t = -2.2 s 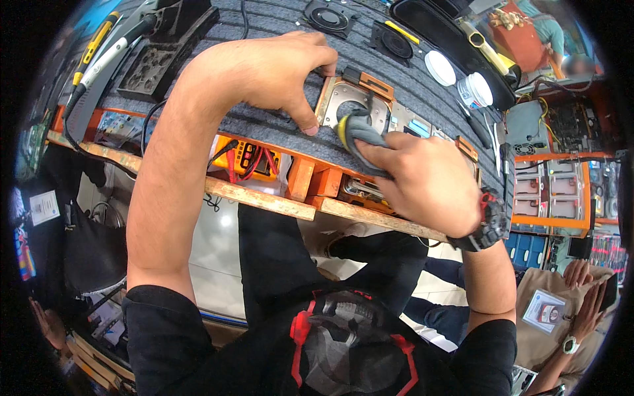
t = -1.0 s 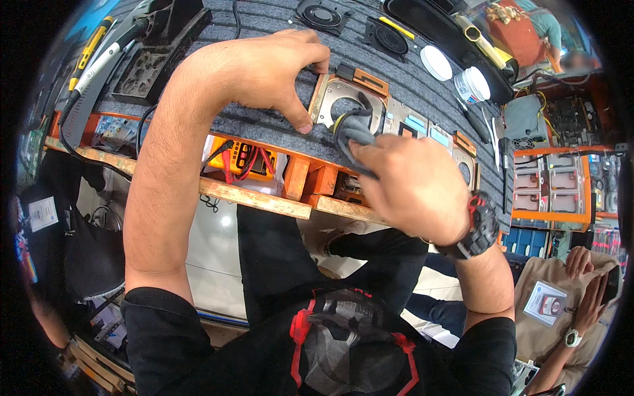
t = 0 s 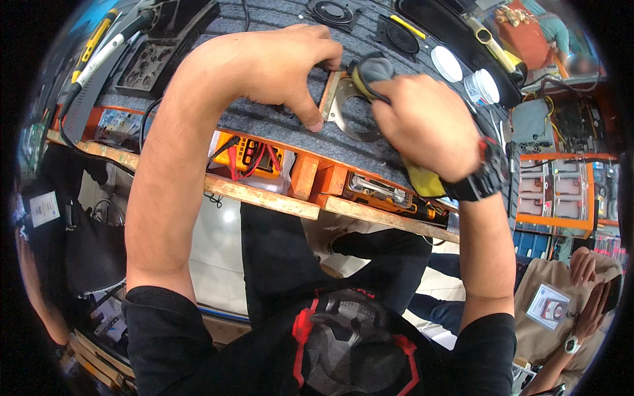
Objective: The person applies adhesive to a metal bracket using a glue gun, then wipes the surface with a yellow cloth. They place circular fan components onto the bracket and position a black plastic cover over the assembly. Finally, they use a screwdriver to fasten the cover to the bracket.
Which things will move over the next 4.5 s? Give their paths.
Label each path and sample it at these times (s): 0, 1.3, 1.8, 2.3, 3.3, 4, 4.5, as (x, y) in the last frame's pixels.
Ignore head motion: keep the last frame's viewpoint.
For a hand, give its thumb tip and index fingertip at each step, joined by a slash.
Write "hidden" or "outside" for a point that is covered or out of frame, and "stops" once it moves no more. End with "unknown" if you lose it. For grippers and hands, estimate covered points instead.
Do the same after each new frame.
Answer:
yellow and gray cleaning cloth: (378, 79) (379, 77) (356, 87) (346, 101) (428, 156) (392, 104) (415, 162)
metal laptop heatsink bracket: (342, 104) (344, 103) (336, 116) (381, 85) (340, 108) (349, 98) (425, 134)
right hand: (381, 103)/(394, 111) (383, 93)/(385, 93) (373, 117)/(359, 100) (370, 137)/(352, 119) (384, 94)/(364, 83) (403, 135)/(394, 125) (427, 198)/(418, 182)

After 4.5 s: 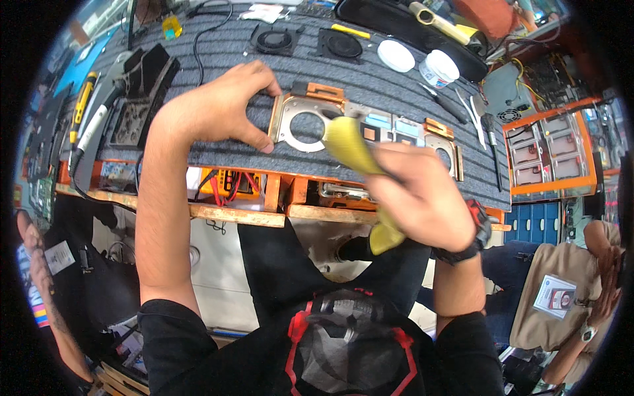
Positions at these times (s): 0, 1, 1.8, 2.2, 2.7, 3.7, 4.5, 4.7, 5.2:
yellow and gray cleaning cloth: (359, 158) (468, 221) (483, 197) (514, 170) (526, 171) (525, 175) (484, 179) (479, 173) (513, 188)
metal laptop heatsink bracket: (381, 129) (448, 158) stops
black and silver laptop fan: (275, 41) (275, 41) (275, 41) (275, 41) (275, 41) (234, 27) (470, 141) (458, 154) (455, 214)
left hand: (258, 145)/(270, 94) (309, 203)/(311, 184) (307, 208)/(303, 177) (331, 194)/(336, 159) (349, 115)/(332, 95) (259, 8)/(244, 10) (475, 178)/(470, 147) (466, 171)/(463, 148) (480, 227)/(465, 169)
right hand: (376, 188)/(368, 176) (469, 228)/(467, 220) (489, 185)/(489, 171) (528, 145)/(528, 137) (544, 163)/(541, 149) (549, 169)/(543, 147) (467, 230)/(487, 199) (462, 227)/(477, 198) (506, 228)/(528, 207)

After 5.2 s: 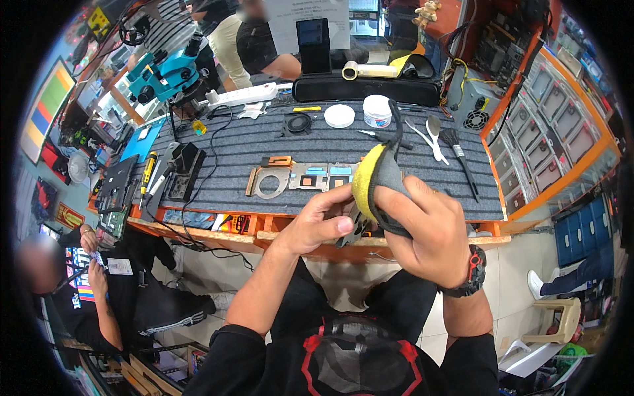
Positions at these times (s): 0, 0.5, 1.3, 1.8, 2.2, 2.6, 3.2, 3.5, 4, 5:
yellow and gray cleaning cloth: (378, 183) (464, 180) stops
black and silver laptop fan: (353, 223) (323, 184) (381, 207) (402, 189) (380, 202) (375, 219) (381, 207) (379, 218) (378, 211) (378, 186)
left hand: (348, 224)/(370, 186) (327, 215)/(319, 148) (381, 248)/(368, 166) (342, 218)/(333, 175) (362, 205)/(363, 214) (358, 205)/(360, 217) (363, 211)/(367, 221) (366, 205)/(371, 210) (372, 237)/(375, 182) (375, 208)/(379, 165)
right hand: (393, 222)/(373, 191) (464, 154)/(469, 147) (387, 248)/(392, 173) (393, 215)/(419, 179) (368, 236)/(411, 191) (380, 256)/(402, 189) (382, 235)/(413, 196) (404, 219)/(397, 217) (399, 202)/(392, 206) (425, 191)/(424, 184)

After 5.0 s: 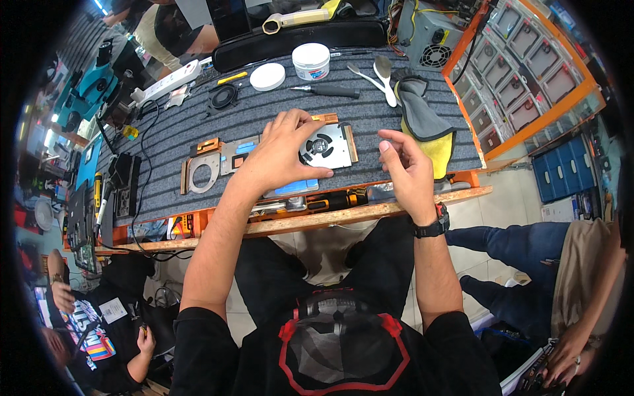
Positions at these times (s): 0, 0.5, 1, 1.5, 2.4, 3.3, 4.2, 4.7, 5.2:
black and silver laptop fan: (324, 148) (321, 147) (324, 146) (337, 151) (348, 143) (197, 168) (183, 177) (203, 173) (199, 174)
left hand: (325, 174)/(321, 124) (326, 175)/(324, 117) (222, 108)/(216, 89) (207, 136)/(207, 111) (198, 122)/(193, 104) (164, 160)/(174, 156) (186, 196)/(178, 172) (207, 198)/(206, 165) (212, 126)/(207, 102)
right hand: (382, 145)/(380, 136) (381, 149)/(381, 137) (341, 174)/(334, 132) (358, 176)/(341, 138) (359, 169)/(356, 122) (220, 185)/(204, 152) (217, 165)/(209, 133) (330, 137)/(331, 115) (332, 74)/(332, 64)

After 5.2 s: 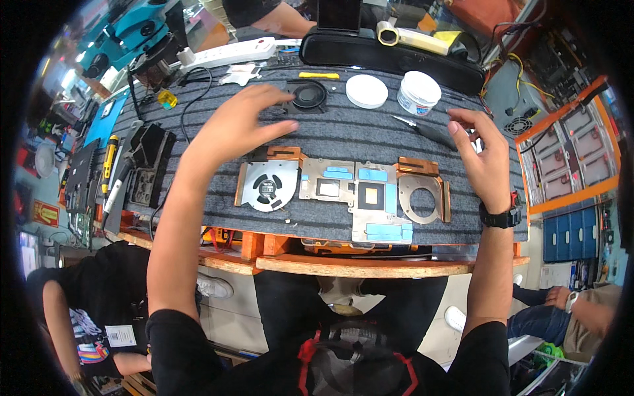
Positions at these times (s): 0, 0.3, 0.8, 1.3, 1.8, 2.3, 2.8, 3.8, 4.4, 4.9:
black and silver laptop fan: (307, 95) (302, 95) (396, 131) (456, 197) (434, 197) (422, 199) stops
left hand: (290, 129)/(288, 96) (296, 116)/(301, 76) (365, 150)/(418, 87) (423, 214)/(470, 134) (360, 165)/(361, 91) (345, 152)/(352, 103) (346, 166)/(355, 126) (410, 220)/(430, 186) (409, 202)/(413, 171) (262, 176)/(238, 173)
right hand: (454, 127)/(455, 114) (453, 133)/(452, 121) (480, 135)/(445, 126) (463, 244)/(455, 187) (444, 227)/(449, 191) (436, 226)/(432, 188) (435, 226)/(434, 188) (459, 209)/(468, 184) (461, 203)/(463, 191) (425, 199)/(451, 188)

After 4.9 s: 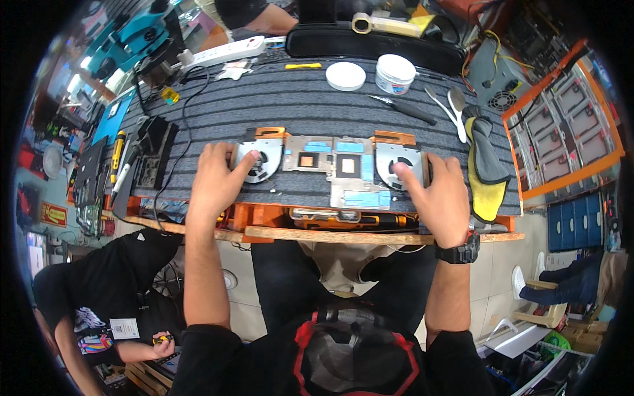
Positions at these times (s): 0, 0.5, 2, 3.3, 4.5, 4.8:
metal laptop heatsink bracket: (332, 164) (328, 165) (333, 175) (302, 179) (288, 180) (326, 178)
left hand: (253, 154)/(233, 155) (254, 151)/(238, 143) (227, 176)/(249, 158) (229, 178)/(254, 143) (262, 218)/(261, 147) (258, 215)/(258, 148)
right hand: (404, 169)/(433, 160) (422, 163)/(432, 162) (435, 184)/(423, 172) (336, 215)/(331, 156) (325, 201)/(320, 150) (427, 180)/(429, 145)

